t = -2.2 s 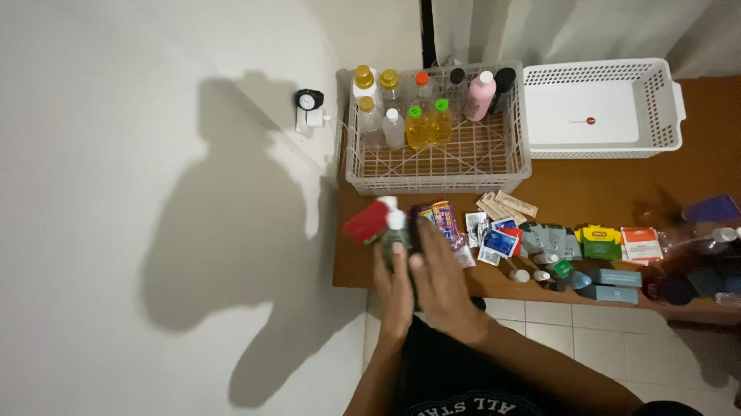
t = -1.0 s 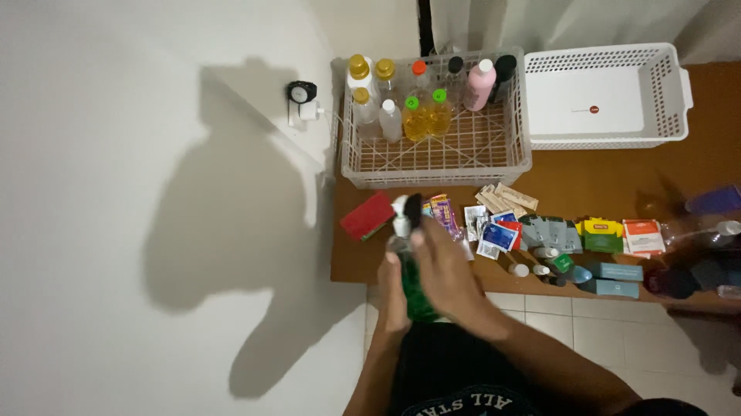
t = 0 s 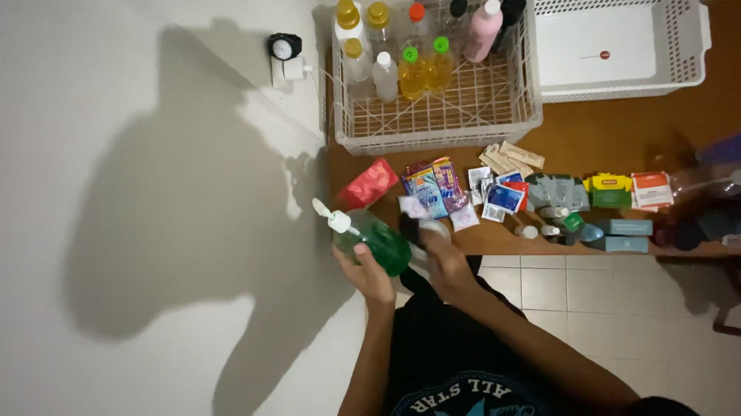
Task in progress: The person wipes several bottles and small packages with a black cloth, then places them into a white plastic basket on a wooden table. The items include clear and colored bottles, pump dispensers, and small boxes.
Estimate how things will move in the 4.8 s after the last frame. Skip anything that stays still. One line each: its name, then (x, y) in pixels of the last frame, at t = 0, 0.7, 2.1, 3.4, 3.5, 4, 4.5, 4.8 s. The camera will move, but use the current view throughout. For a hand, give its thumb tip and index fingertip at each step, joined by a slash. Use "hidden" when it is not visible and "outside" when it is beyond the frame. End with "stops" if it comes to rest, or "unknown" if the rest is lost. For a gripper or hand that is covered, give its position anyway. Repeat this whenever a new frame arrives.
green pump bottle: (374, 243) (429, 178) (483, 63) (477, 55) stops
clear pump bottle: (704, 183) (704, 183) (704, 183) (704, 183) (704, 183) (720, 146) outside outside
black cloth: (412, 231) (454, 198) stops
left hand: (357, 246)/(346, 227) (455, 184)/(413, 164) (492, 79)/(475, 81) (601, 169)/(602, 159) (625, 170)/(628, 159) (695, 162)/(693, 150) (717, 154)/(712, 129) outside
right hand: (431, 253)/(426, 233) (455, 204)/(465, 163) (493, 75)/(497, 44) (660, 180)/(670, 171) (701, 174)/(711, 167) outside outside outside

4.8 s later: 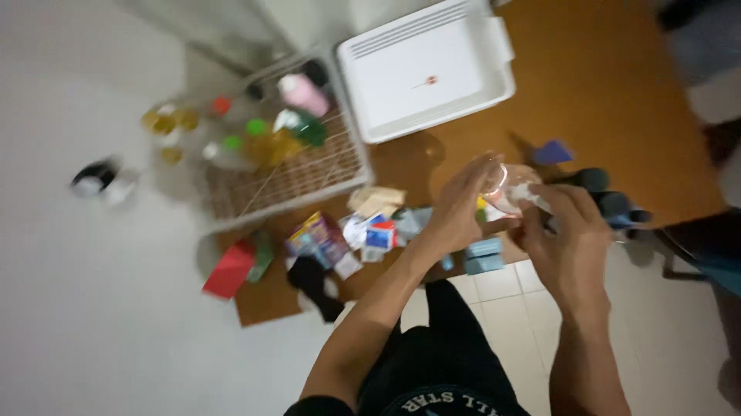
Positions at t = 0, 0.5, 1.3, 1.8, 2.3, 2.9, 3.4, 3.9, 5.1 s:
clear pump bottle: (509, 188) (254, 300) (245, 334) (243, 347) (217, 338) (176, 339) (216, 337) (247, 355) (225, 349)
black cloth: (313, 284) (313, 284) (245, 335) (235, 306) (237, 291) (266, 323) (213, 321) (230, 303) (201, 331)
left hand: (513, 219)/(496, 157) (279, 309)/(236, 282) (229, 340)/(234, 308) (229, 342)/(228, 308) (203, 346)/(223, 314) (179, 362)/(155, 333) (182, 354)/(219, 311) (206, 341)/(247, 321) (189, 352)/(220, 314)
right hand: (525, 204)/(536, 187) (332, 294)/(330, 287) (253, 367)/(250, 357) (229, 331)/(238, 299) (222, 325)/(240, 294) (262, 334)/(262, 323) (199, 360)/(207, 312) (210, 331)/(230, 309) (186, 369)/(195, 328)

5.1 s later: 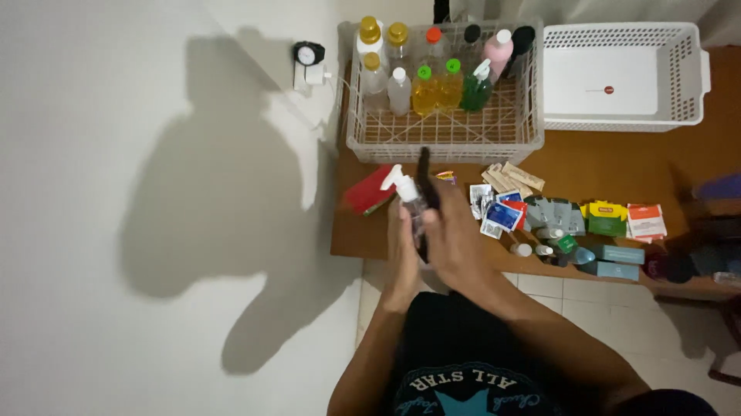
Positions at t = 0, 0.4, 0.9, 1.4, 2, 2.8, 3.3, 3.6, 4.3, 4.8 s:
clear pump bottle: (417, 225) (411, 234) (381, 220) (428, 253) (396, 213) (495, 114) (534, 73) (520, 78) stops
black cloth: (426, 191) (418, 197) (440, 241) (432, 220) (442, 239) (422, 218) stops
left hand: (401, 209)/(414, 194) (404, 207)/(415, 207) (386, 220)/(349, 206) (426, 227)/(421, 223) (404, 211)/(369, 194) (521, 115)/(480, 96) (529, 94)/(514, 68) (513, 109)/(500, 83) (516, 110)/(496, 84) (468, 124)/(465, 103)
right hand: (433, 211)/(432, 182) (433, 212)/(433, 195) (453, 239)/(434, 231) (433, 200)/(428, 205) (450, 230)/(442, 230) (518, 130)/(527, 109) (531, 73)/(558, 32) (520, 72)/(538, 33) (513, 78)/(531, 40) (534, 103)/(540, 86)

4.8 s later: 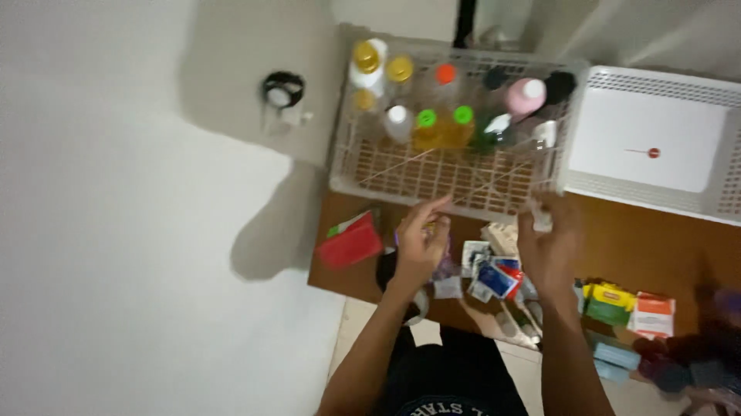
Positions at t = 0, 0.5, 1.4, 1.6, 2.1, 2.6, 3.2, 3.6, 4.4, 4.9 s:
black cloth: (390, 273) (390, 273) (395, 274) (397, 273) (342, 296) (340, 282) (386, 263) (335, 244) (376, 255) (389, 263)
red and green pouch: (351, 240) (349, 248) (334, 244) (328, 252) (333, 262) (342, 246) (370, 242) (367, 238) (340, 245) (329, 252)
left hand: (444, 220)/(446, 195) (336, 272)/(316, 244) (311, 259)/(313, 257) (303, 266)/(304, 263) (294, 268)/(309, 265) (300, 251)/(320, 248) (339, 249)/(350, 255) (322, 258)/(338, 252) (288, 260)/(311, 252) (278, 263)/(301, 261)
right hand: (527, 209)/(540, 192) (357, 263)/(355, 233) (384, 301)/(395, 288) (393, 302)/(395, 293) (347, 287)/(357, 267) (339, 289)/(337, 283) (394, 284)/(398, 265) (331, 276)/(325, 255) (361, 273)/(368, 249) (395, 290)/(401, 270)

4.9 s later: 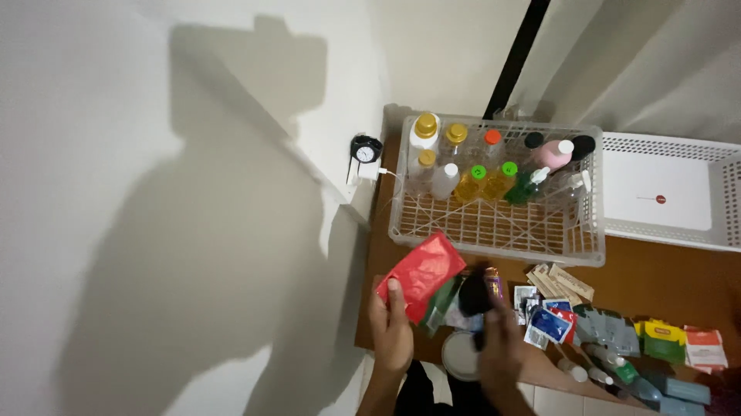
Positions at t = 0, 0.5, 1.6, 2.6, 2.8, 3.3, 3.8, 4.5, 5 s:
black cloth: (475, 294) (460, 290) (496, 284) (500, 355) (480, 297) (476, 314) (474, 354) (477, 398) (489, 323)
red and green pouch: (425, 278) (455, 345) (473, 334) (464, 333) (468, 346) (442, 332) (440, 314) (459, 320) (454, 355)
left hand: (393, 281)/(408, 282) (438, 319)/(439, 329) (459, 334)/(444, 345) (453, 364)/(464, 351) (450, 361)/(441, 356) (438, 331)/(434, 320) (417, 308)/(415, 293) (431, 324)/(430, 301) (451, 358)/(449, 346)
right hand: (490, 316)/(490, 298) (475, 293)/(468, 278) (494, 291)/(487, 275) (491, 351)/(475, 340) (510, 320)/(491, 310) (486, 364)/(470, 341) (475, 349)/(470, 332) (484, 372)/(476, 357) (497, 356)/(485, 333)

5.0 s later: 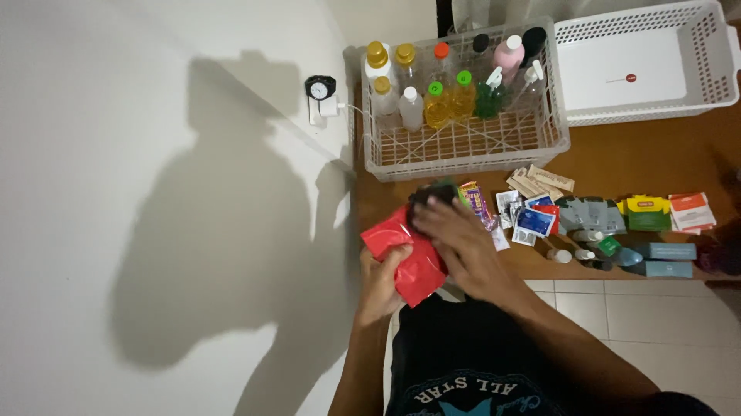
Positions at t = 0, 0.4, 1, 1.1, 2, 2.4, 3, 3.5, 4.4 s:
black cloth: (428, 205) (464, 199) (447, 235) (447, 236) (440, 264) (423, 279) (415, 212) (404, 219) (423, 227)
red and green pouch: (410, 244) (425, 251) (428, 265) (428, 267) (413, 223) (417, 235) (398, 223) (394, 212) (411, 239)
left hand: (406, 247)/(405, 238) (409, 267)/(411, 268) (425, 268)/(426, 263) (425, 268)/(426, 265) (381, 220)/(405, 213) (395, 224)/(402, 221) (390, 229)/(394, 218) (387, 235)/(389, 229) (406, 245)/(400, 225)
right hand: (440, 233)/(425, 213) (457, 205)/(448, 199) (449, 220)/(441, 217) (451, 221)/(442, 217) (434, 253)/(435, 239) (419, 280)/(408, 264) (412, 234)/(409, 199) (410, 253)/(401, 217) (431, 201)/(418, 204)

